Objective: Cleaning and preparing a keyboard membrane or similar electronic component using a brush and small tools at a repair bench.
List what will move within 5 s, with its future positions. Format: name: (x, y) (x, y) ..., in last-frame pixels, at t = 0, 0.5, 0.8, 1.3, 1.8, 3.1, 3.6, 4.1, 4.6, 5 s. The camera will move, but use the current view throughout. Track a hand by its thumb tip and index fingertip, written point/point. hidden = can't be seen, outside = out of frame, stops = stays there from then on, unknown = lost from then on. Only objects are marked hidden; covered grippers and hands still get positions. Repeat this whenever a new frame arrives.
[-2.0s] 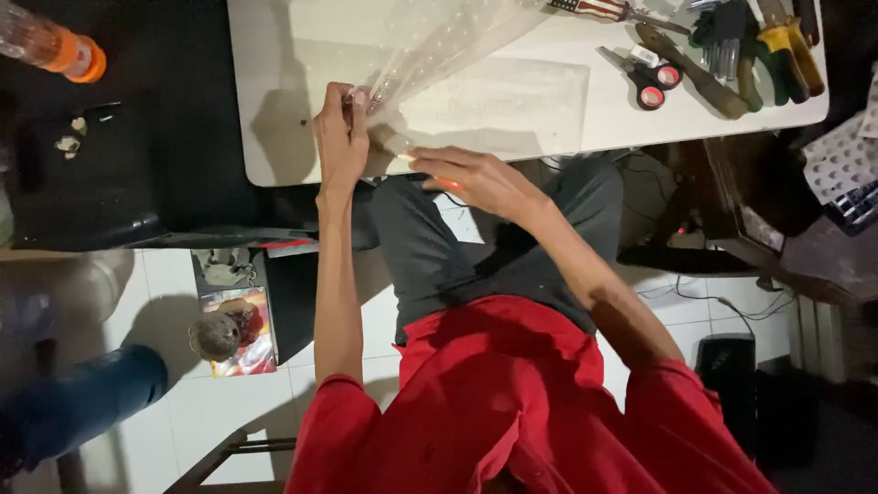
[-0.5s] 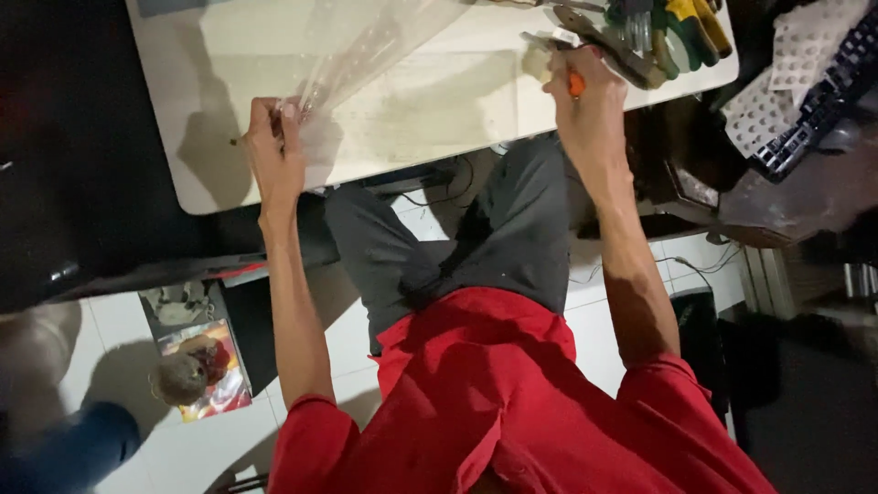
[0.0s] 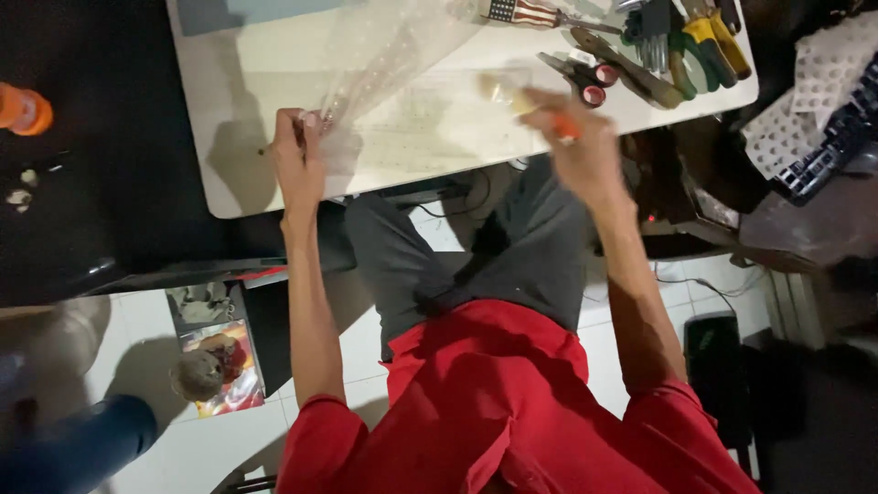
orange-tipped paintbrush: (530, 107) (473, 64) (419, 138) (448, 133) (463, 123) (404, 188) (409, 177) (413, 180) (442, 162) (451, 132)
transparent layered keyboard membrane: (391, 96) (378, 91) (388, 90) (392, 106) (402, 97) (398, 121) (401, 128) (401, 125) stops
left hand: (309, 118)/(312, 127) (302, 120)/(312, 128) (303, 119)/(314, 129) (349, 122)/(333, 126) (374, 84)/(386, 60) (342, 82)/(337, 71) (351, 115)/(365, 88) (346, 114)/(359, 81) (341, 119)/(335, 94) (342, 88)/(360, 46)
right hand: (533, 117)/(525, 111) (467, 84)/(462, 53) (419, 151)/(404, 131) (450, 137)/(441, 122) (471, 132)/(461, 116) (398, 194)/(384, 171) (408, 190)/(397, 170) (409, 191)/(400, 169) (427, 169)/(422, 152) (451, 141)/(441, 124)

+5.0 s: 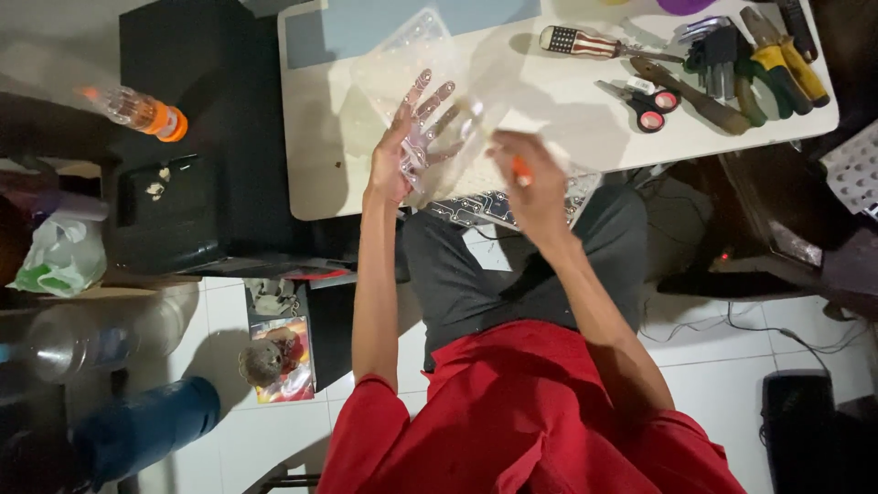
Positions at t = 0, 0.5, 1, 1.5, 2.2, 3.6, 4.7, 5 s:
orange-tipped paintbrush: (501, 148) (476, 173) (461, 164) (502, 140) (504, 126) (540, 113) (566, 125) (548, 131)
left hand: (407, 107)/(426, 74) (405, 118)/(410, 109) (419, 108)/(423, 96) (405, 117)/(418, 82) (417, 125)/(437, 94) (416, 111)/(428, 78) (384, 114)/(389, 107) (384, 117)/(392, 107)
right hand: (500, 156)/(492, 140) (467, 179)/(460, 163) (460, 179)/(451, 164) (493, 140)/(485, 123) (496, 138)/(497, 121) (532, 110)/(530, 91) (570, 119)/(562, 126) (547, 133)/(537, 133)

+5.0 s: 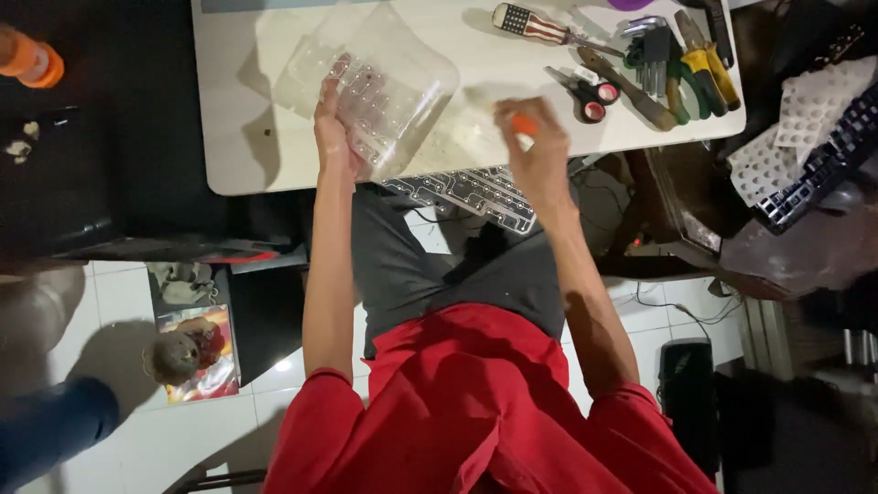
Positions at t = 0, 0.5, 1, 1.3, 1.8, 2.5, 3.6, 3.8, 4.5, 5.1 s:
orange-tipped paintbrush: (505, 115) (541, 150) (592, 187) (551, 159) (554, 130) (608, 227) (615, 102) (575, 107) (450, 155) (515, 114)
transparent layered keyboard membrane: (409, 121) (410, 119) (427, 121) (442, 120) (449, 125) (427, 122) (412, 102) stops
left hand: (327, 84)/(334, 74) (323, 81)/(340, 56) (374, 77)/(385, 64) (454, 90)/(447, 103) (431, 75)/(446, 115) (340, 66)/(354, 58) (332, 62)/(361, 46) (333, 59)/(359, 42) stops
right hand: (504, 117)/(495, 117) (546, 153)/(537, 147) (589, 162)/(579, 171) (523, 144)/(531, 122) (514, 99)/(525, 93) (609, 179)/(601, 184) (620, 71)/(611, 78) (560, 100)/(563, 86) (449, 167)/(440, 148) (508, 113)/(505, 101)

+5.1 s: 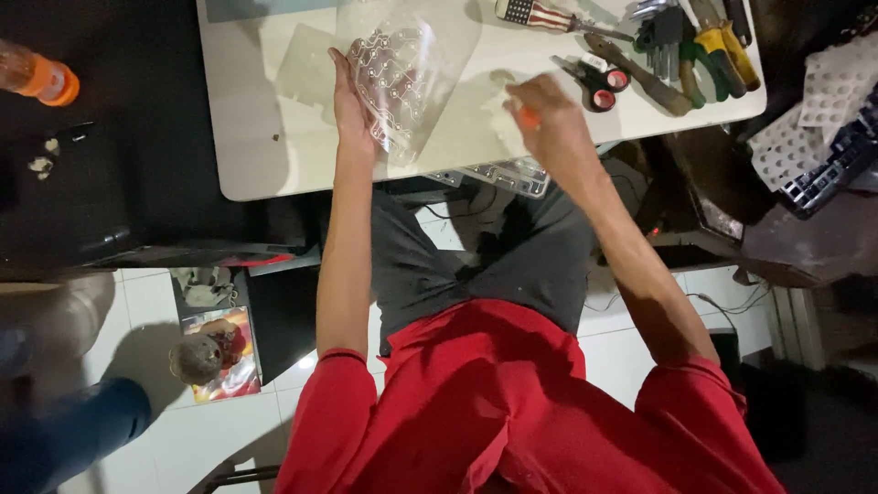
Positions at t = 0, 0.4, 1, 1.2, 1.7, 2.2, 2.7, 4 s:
orange-tipped paintbrush: (516, 104) (553, 108) (562, 170) (581, 156) (572, 175) (483, 125) (428, 128) (448, 118)
left hand: (331, 53)/(359, 37) (331, 53)/(358, 37) (330, 51)/(354, 34) (330, 52)/(352, 38) (329, 55)/(351, 40) (323, 58)/(347, 37) (369, 88)/(379, 56) (373, 79)/(384, 36)
right hand: (509, 105)/(505, 91) (539, 114)/(537, 108) (554, 173)/(551, 164) (572, 156)/(576, 155) (558, 176)/(559, 168) (477, 131)/(475, 109) (425, 136)/(419, 117) (443, 117)/(431, 128)

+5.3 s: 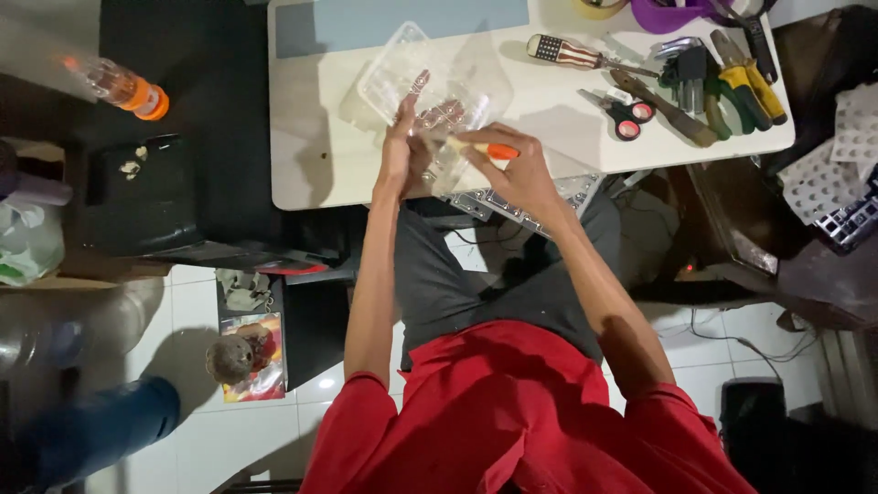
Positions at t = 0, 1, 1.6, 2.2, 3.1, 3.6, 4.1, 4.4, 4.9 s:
orange-tipped paintbrush: (469, 145) (473, 125) (485, 123) (469, 127) (499, 79) (549, 91) (581, 188) (584, 178) (565, 199)
transparent layered keyboard membrane: (460, 134) (461, 130) (459, 141) (463, 145) (466, 145) (462, 145) (455, 150) (453, 152) (449, 170)
left hand: (409, 103)/(414, 91) (417, 98)/(428, 71) (404, 95)/(416, 84) (399, 101)/(412, 87) (400, 92)/(434, 64) (389, 90)/(415, 69) (491, 138)/(501, 159) (518, 190)/(531, 191) (449, 233)/(433, 222)
right hand: (464, 151)/(456, 137) (476, 132)/(463, 111) (476, 128)/(467, 118) (452, 138)/(446, 116) (496, 82)/(492, 63) (550, 81)/(540, 88) (571, 113)/(544, 126) (588, 109)/(542, 144) (519, 194)/(521, 183)

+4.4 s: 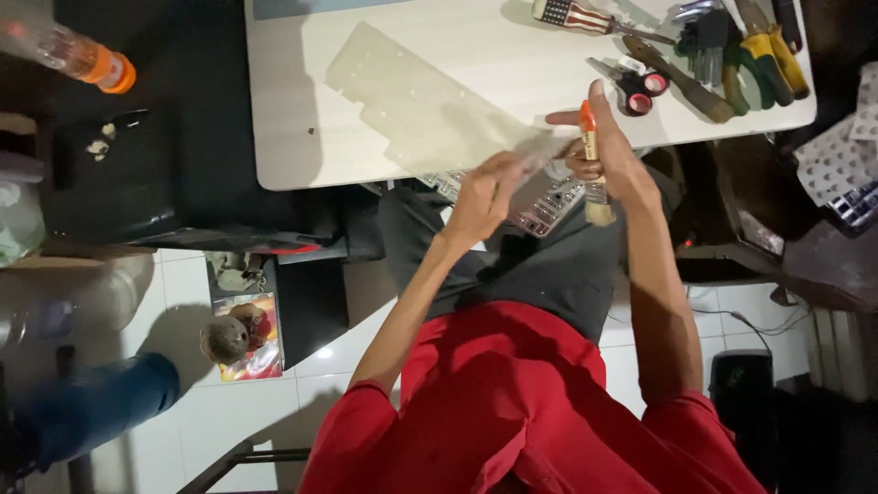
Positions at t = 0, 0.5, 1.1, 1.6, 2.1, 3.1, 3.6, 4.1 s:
orange-tipped paintbrush: (593, 159) (571, 181) (486, 219) (465, 218) (507, 182) (504, 122) (540, 122) (537, 117)
transparent layered keyboard membrane: (453, 130) (448, 149) (443, 143) (438, 124) (432, 126) (405, 122) (419, 113) (424, 80)
left hand: (521, 172)/(535, 173) (448, 217)/(430, 203) (425, 160)/(392, 127) (475, 155)/(460, 136) (446, 158)/(446, 161) (379, 153)/(392, 141) (403, 101)/(421, 99) (430, 68)/(441, 68)
right hand: (600, 85)/(547, 121) (522, 176)/(524, 164) (466, 219)/(471, 200) (452, 212)/(453, 183) (477, 173)/(474, 176) (474, 71)/(468, 81) (511, 90)/(525, 75) (509, 108)/(515, 101)

